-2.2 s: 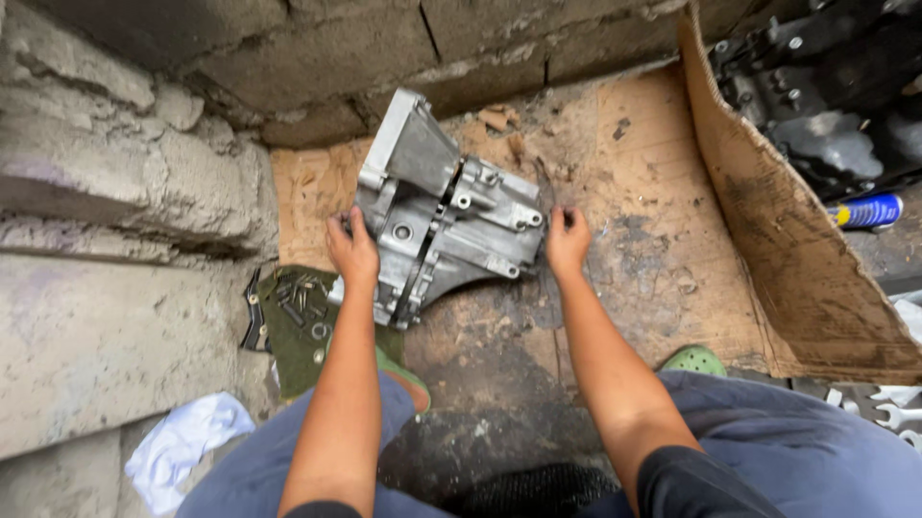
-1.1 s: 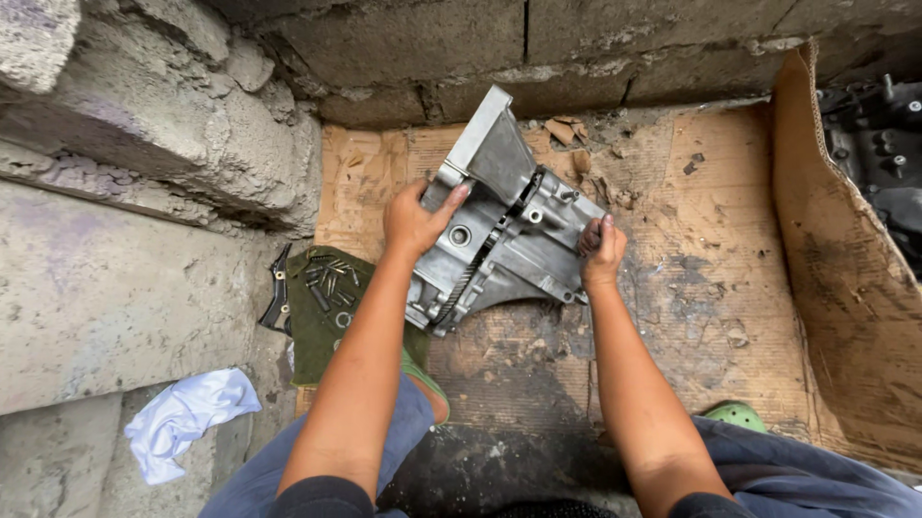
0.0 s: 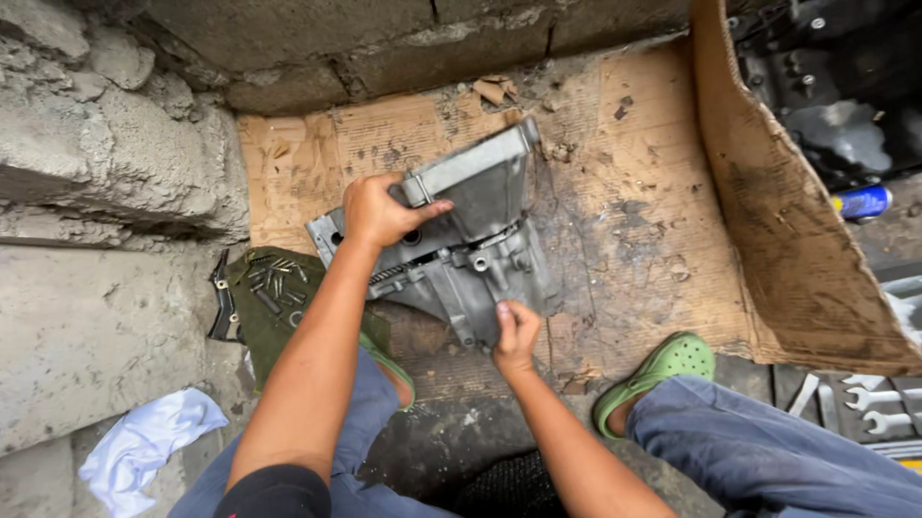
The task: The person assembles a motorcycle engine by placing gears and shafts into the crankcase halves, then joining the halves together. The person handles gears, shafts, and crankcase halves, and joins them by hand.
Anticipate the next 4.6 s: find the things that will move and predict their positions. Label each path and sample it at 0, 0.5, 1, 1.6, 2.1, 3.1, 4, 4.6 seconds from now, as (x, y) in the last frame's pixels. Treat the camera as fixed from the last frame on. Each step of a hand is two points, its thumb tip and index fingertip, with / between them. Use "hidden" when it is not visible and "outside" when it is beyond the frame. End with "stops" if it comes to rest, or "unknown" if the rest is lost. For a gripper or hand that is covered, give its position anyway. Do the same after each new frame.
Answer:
silver aluminium crankcase assembly: (444, 237) (463, 257) (457, 256) (444, 261) (458, 253) (475, 240) (460, 258) (465, 258)
left hand: (447, 208)/(408, 195) (480, 227)/(440, 204) (486, 216)/(439, 189) (365, 290)/(367, 288) (458, 339)/(487, 314) (399, 330)/(426, 315) (349, 339)/(377, 325) (366, 358)/(383, 334)
right hand: (503, 306)/(501, 313) (495, 327)/(495, 339) (507, 343)/(526, 340) (507, 156)/(538, 158) (514, 158)/(540, 165) (580, 158)/(579, 178) (579, 207)/(585, 225) (583, 226)/(582, 232)

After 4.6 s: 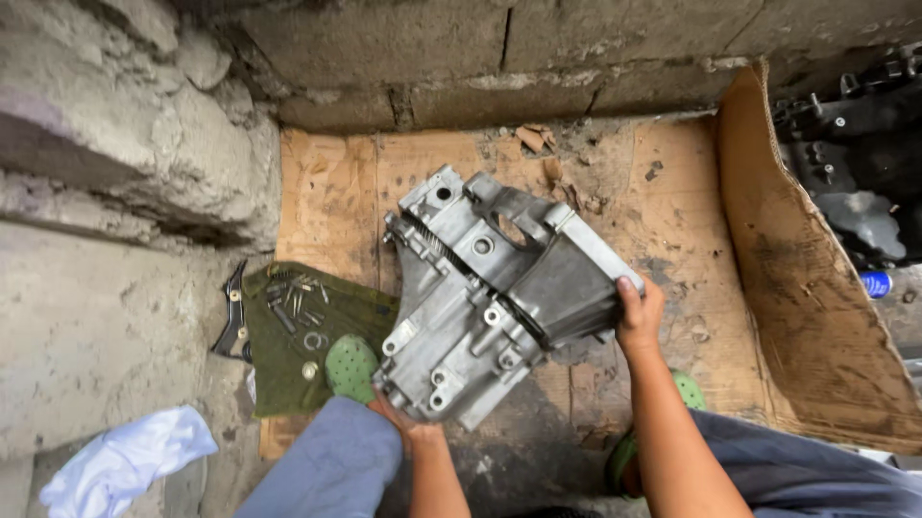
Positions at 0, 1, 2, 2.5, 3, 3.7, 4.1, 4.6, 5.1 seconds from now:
silver aluminium crankcase assembly: (493, 295) (484, 279) (522, 281) (534, 291) (520, 294) (533, 301) (543, 307) (535, 305) (526, 289)
left hand: (376, 388)/(395, 363) (338, 272)/(351, 269) (470, 240)/(409, 248) (526, 265)/(429, 253) (543, 270)/(464, 224) (543, 283)/(460, 238) (570, 295)/(494, 268) (527, 256)/(487, 262) (523, 267)/(494, 269)
right hand: (622, 277)/(616, 283) (646, 290)/(621, 302) (657, 325)/(618, 327) (653, 350)/(615, 340) (618, 367)/(585, 359) (637, 374)/(638, 395) (656, 310)/(638, 305) (575, 296)/(601, 281) (577, 298)/(601, 279)

